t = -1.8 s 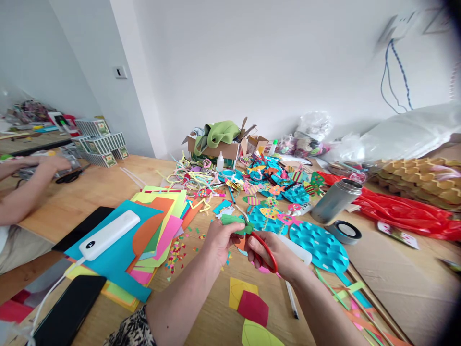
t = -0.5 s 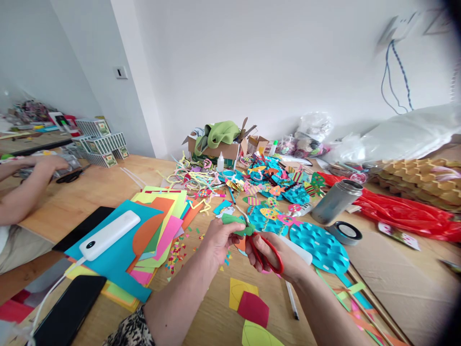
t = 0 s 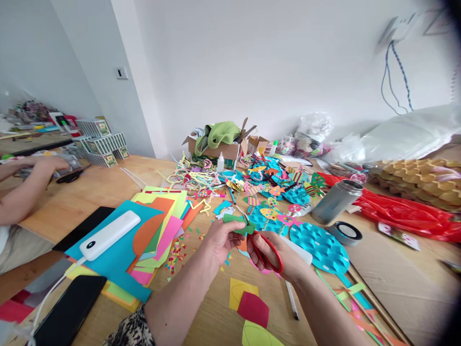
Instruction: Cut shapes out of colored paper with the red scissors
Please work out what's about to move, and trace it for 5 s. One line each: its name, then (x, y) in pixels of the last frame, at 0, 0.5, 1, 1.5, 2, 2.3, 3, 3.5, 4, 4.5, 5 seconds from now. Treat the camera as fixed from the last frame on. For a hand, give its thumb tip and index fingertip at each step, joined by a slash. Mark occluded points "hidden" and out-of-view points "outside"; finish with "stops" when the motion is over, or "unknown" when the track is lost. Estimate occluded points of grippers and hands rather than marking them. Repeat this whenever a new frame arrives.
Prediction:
right hand: (253, 234)/(251, 256) (251, 235)/(249, 253) (251, 239)/(251, 255) (252, 242)/(251, 259) (250, 240)/(251, 255) (251, 243)/(250, 256) (253, 241)/(250, 258) (255, 237)/(248, 258) (253, 241)/(250, 258) (251, 243)/(250, 257) (250, 244)/(252, 258)

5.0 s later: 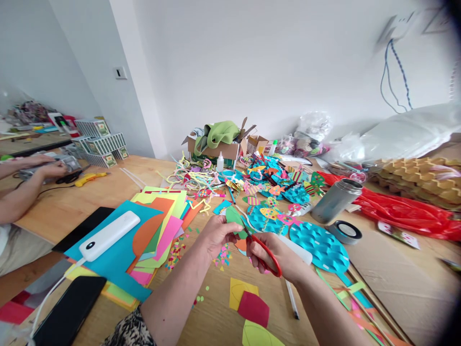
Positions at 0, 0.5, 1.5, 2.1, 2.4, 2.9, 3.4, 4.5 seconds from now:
green paper piece: (236, 220) (236, 221) (238, 225) (240, 227) stops
right hand: (249, 244)/(252, 257) (250, 242)/(251, 257) (252, 242)/(251, 257) (254, 238)/(251, 257) stops

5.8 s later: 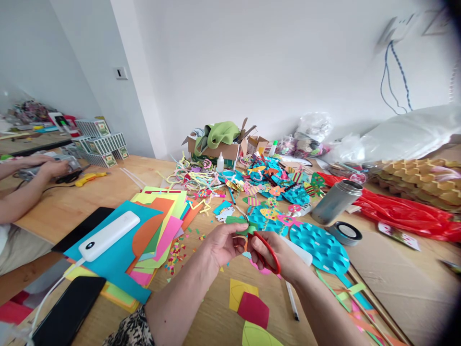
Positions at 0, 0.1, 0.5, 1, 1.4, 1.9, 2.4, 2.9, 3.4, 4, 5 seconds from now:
right hand: (250, 237)/(251, 254) (249, 237)/(252, 254) (244, 241)/(251, 253) (243, 243)/(251, 254) (244, 241)/(251, 254) (251, 241)/(252, 258) (252, 242)/(252, 260) (251, 243)/(254, 261) (252, 246)/(252, 260) (253, 242)/(255, 259) (246, 248)/(254, 260)

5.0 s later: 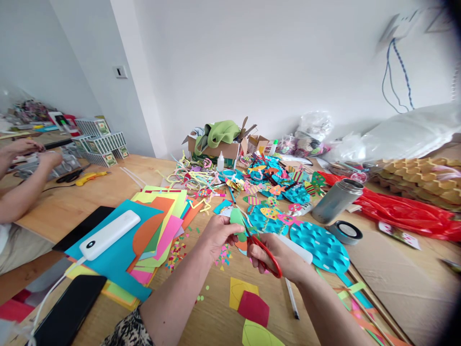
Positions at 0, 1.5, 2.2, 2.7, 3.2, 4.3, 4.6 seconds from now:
right hand: (247, 247)/(254, 259) (253, 237)/(252, 257) (252, 240)/(254, 258) (252, 240)/(254, 258) (252, 241)/(254, 258) (245, 245)/(256, 259) (245, 246)/(258, 260)

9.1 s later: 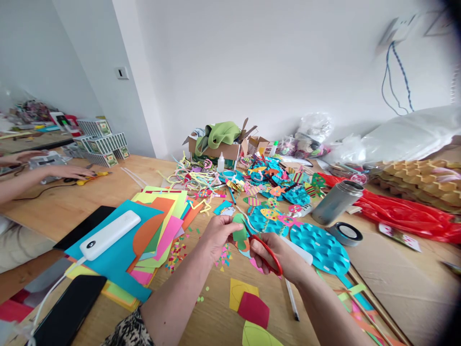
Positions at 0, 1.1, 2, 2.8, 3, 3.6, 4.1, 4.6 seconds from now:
green paper piece: (240, 228) (240, 227) (240, 228) (242, 231) (243, 232) (245, 235) stops

